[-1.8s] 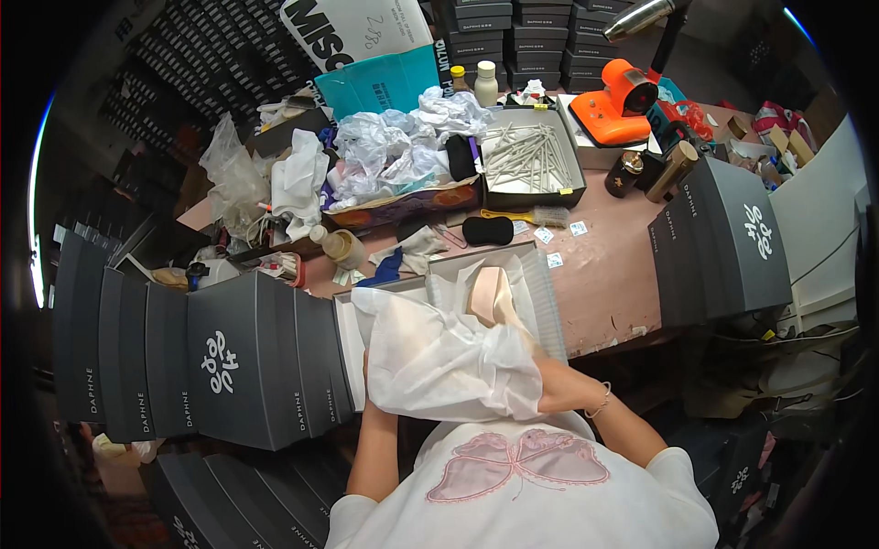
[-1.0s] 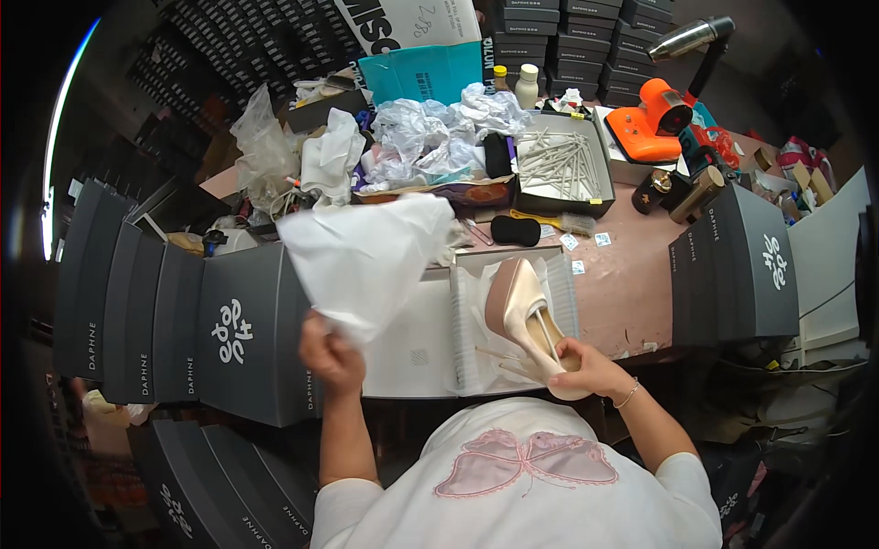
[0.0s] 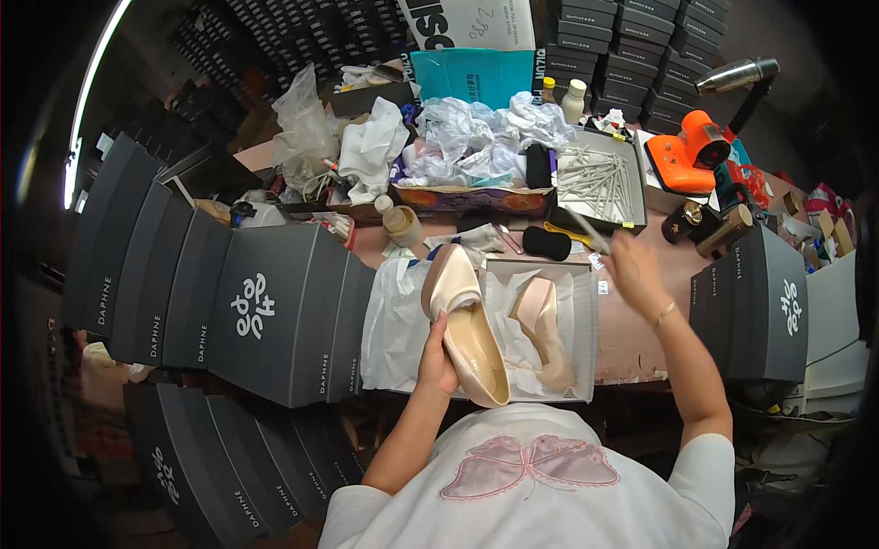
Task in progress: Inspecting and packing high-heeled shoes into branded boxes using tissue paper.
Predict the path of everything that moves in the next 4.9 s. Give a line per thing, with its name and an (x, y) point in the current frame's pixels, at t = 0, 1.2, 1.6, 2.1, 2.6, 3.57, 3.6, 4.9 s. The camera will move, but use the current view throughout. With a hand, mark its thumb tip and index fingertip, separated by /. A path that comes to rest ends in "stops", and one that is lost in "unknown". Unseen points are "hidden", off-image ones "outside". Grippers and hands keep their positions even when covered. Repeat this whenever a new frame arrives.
champagne satin high-heeled shoe: (464, 327) (482, 360) (466, 353) (492, 315) (532, 393) (483, 371) (484, 371) (474, 355)
crumpled tissue paper ball: (464, 301) (485, 336) (532, 328) stops
left hand: (445, 314)/(461, 305) (458, 347)/(478, 340) (443, 346)/(463, 338) (504, 361)/(462, 320) (513, 426)/(491, 374) (465, 307)/(474, 321) (465, 307)/(473, 321) (434, 329)/(483, 330)
right hand: (602, 261)/(614, 253) (495, 357)/(498, 349) (527, 357)/(526, 343) (530, 297)/(512, 280) (532, 425)/(502, 377) (468, 370)/(476, 375) (466, 371)/(475, 375) (561, 302)/(569, 293)

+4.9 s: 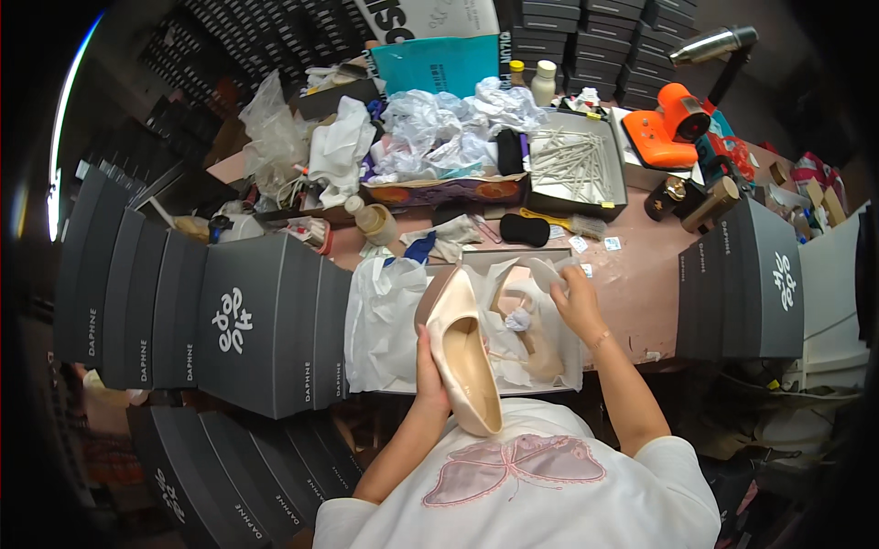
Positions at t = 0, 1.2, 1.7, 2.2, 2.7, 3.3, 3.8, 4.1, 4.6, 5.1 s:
champagne satin high-heeled shoe: (459, 350) (474, 354) (481, 347) (495, 339) (515, 341) (430, 328) (426, 338) (411, 335) (424, 334) (452, 343)
champagne satin high-heeled shoe: (532, 329) (532, 329) (532, 329) (532, 329) (530, 325) (529, 322) (514, 317) (510, 313) (567, 317) (574, 338)
white foam toe insert: (547, 276) (472, 333) (479, 324) hidden hidden hidden hidden hidden hidden hidden
left hand: (416, 326)/(467, 323) (464, 348)/(484, 345) (457, 335)/(487, 332) (492, 341)/(488, 323) (511, 345)/(517, 333) (412, 321)/(443, 322) (414, 340)/(420, 335) (401, 345)/(402, 338) (392, 353)/(423, 353) (416, 359)/(449, 362)
right hand: (547, 289)/(555, 280) (489, 333)/(480, 282) (509, 345)/(519, 339) (514, 360)/(522, 351) (525, 310)/(537, 273) (540, 357)/(545, 326) (526, 328)/(538, 306) (524, 332)/(524, 314) (589, 335)/(564, 325) (594, 348)/(567, 350)

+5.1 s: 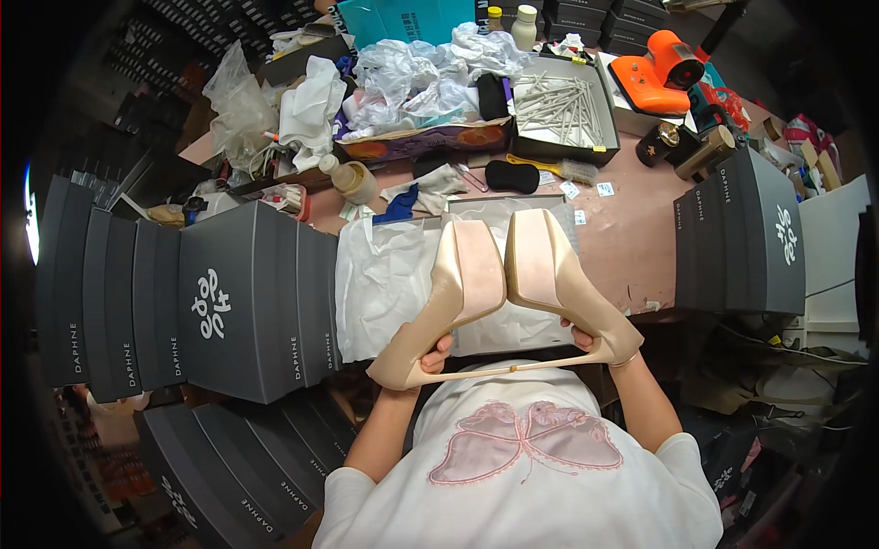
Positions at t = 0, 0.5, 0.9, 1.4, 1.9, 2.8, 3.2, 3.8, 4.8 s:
champagne satin high-heeled shoe: (442, 302) (461, 297) (473, 281) (515, 297) (531, 316) (512, 279) (530, 283) (539, 275) (452, 295)
champagne satin high-heeled shoe: (571, 288) (592, 281) (636, 248) (611, 245) stops
white fabric dust bag: (383, 285) (383, 285) (383, 285) (383, 285) (383, 285) (383, 285) (390, 284) (375, 186) (394, 248)
left hand: (406, 322)/(442, 322) (419, 315)/(457, 318) (446, 296)/(481, 289) (448, 316)/(484, 322) (463, 335)/(497, 323) (483, 270)/(473, 244) (376, 218)/(361, 205) (365, 217)/(358, 210) (333, 319)/(329, 306)
right hand: (594, 299)/(565, 301) (627, 302)/(596, 288) (649, 250)/(647, 242) (535, 322)/(560, 225) (571, 272)/(562, 253) (561, 359)/(549, 303) (562, 347)/(539, 315) (602, 296)/(530, 286) (489, 325)/(459, 294)

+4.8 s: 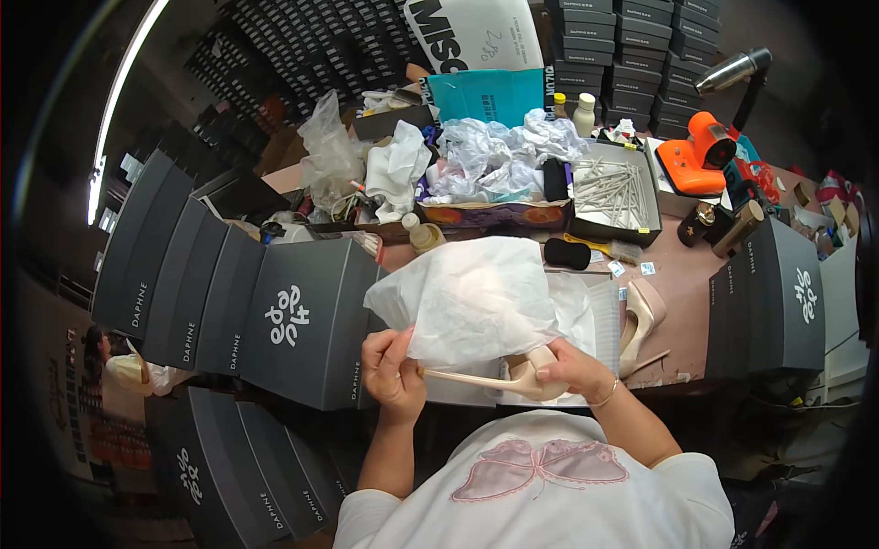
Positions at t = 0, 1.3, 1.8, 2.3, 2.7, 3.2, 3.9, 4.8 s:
champagne satin high-heeled shoe: (515, 336) (555, 270) (553, 298) (551, 320) (550, 335) (570, 343) (570, 343) hidden
champagne satin high-heeled shoe: (641, 321) (641, 321) (641, 321) (641, 321) (641, 321) (642, 329) (668, 330) (542, 333)
white fabric dust bag: (470, 299) (553, 275) (660, 341) (674, 371) (556, 344) (581, 336) stops
white fabric dust bag: (574, 316) (574, 316) (574, 316) (565, 338) (541, 220) (519, 316) (472, 328) (475, 296)
left hand: (409, 348)/(412, 335) (520, 324)/(521, 310) (588, 410)/(614, 359) (524, 340)/(530, 327) (528, 286)/(553, 276) (502, 381)/(505, 359) (474, 264)/(480, 261) (475, 300)/(479, 281)
right hand: (537, 373)/(513, 349) (525, 341)/(533, 305) (661, 366)/(644, 345) (653, 413)/(646, 392) (550, 374)/(561, 346) (627, 353)/(653, 324) (670, 374)/(677, 357) (587, 336)/(552, 341)

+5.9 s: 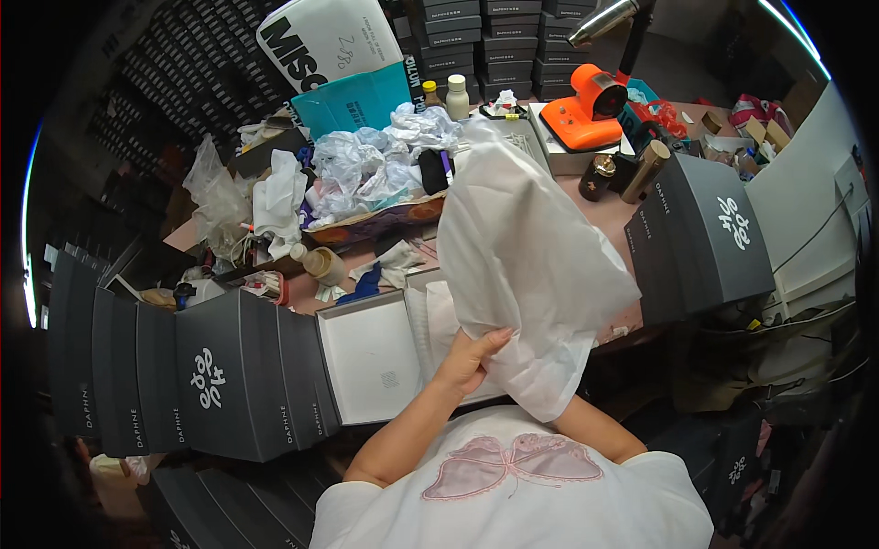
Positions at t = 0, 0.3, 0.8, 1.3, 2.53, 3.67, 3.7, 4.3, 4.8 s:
white fabric dust bag: (529, 268) (466, 266) (540, 333) (565, 315) (591, 288) (587, 303) (587, 303) (576, 289) (503, 306)
ribbed white foam sheet: (418, 329) (418, 329) (418, 329) (426, 347) (443, 319) (495, 331) (503, 339) (476, 337) (432, 352)
left hand: (507, 332)/(500, 306) (401, 307)/(401, 275) (513, 322)/(510, 302) (452, 390)/(448, 390) (497, 409)/(483, 399) (473, 370)/(471, 359) (467, 359)/(462, 348) (495, 350)/(475, 311) (436, 300)/(437, 289)
right hand: (490, 354)/(493, 326) (612, 315)/(580, 294) (568, 340)/(542, 321) (592, 341)/(568, 307) (588, 310)/(595, 283) (507, 357)/(510, 332) (522, 351)/(527, 324) (571, 339)/(589, 290) (542, 318)/(506, 314)

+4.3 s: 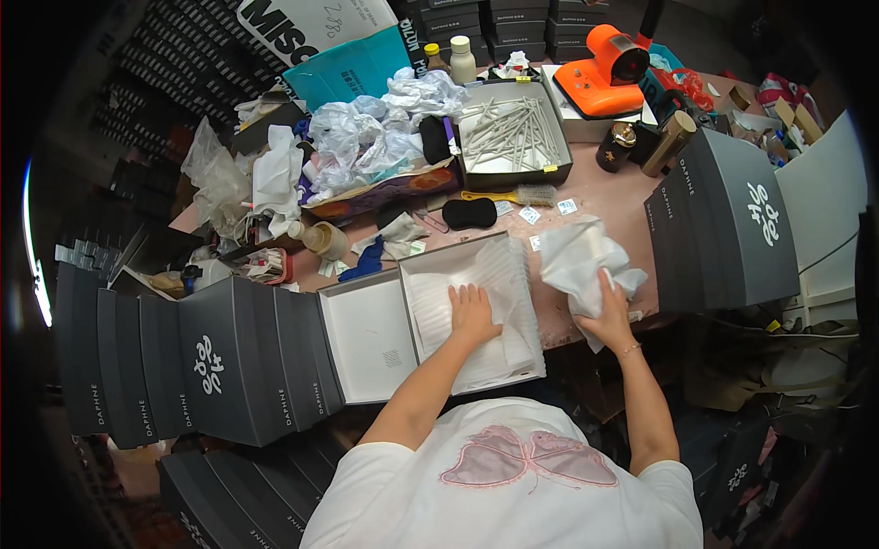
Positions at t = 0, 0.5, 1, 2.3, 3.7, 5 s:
white fabric dust bag: (588, 268) (505, 286) (476, 275) (477, 296) hidden hidden
ribbed white foam sheet: (481, 313) (426, 337) (440, 355) (440, 355) hidden hidden
gray shoebox base: (471, 313) (471, 313) (471, 313) (471, 313) (480, 317) (786, 223)
gray branded shoebox lid: (371, 336) (371, 336) (371, 336) (371, 336) (507, 304) (775, 177)
left hand: (500, 327)/(481, 284) (433, 279)/(436, 266) (502, 294)/(479, 277) (405, 348)/(396, 338) (458, 355)/(431, 326) (725, 227)/(703, 202)
right hand: (581, 321)/(602, 269) (547, 301)/(510, 294) (513, 320)/(512, 287) (561, 323)/(557, 328) (558, 288)/(554, 295) (847, 278)/(847, 228)

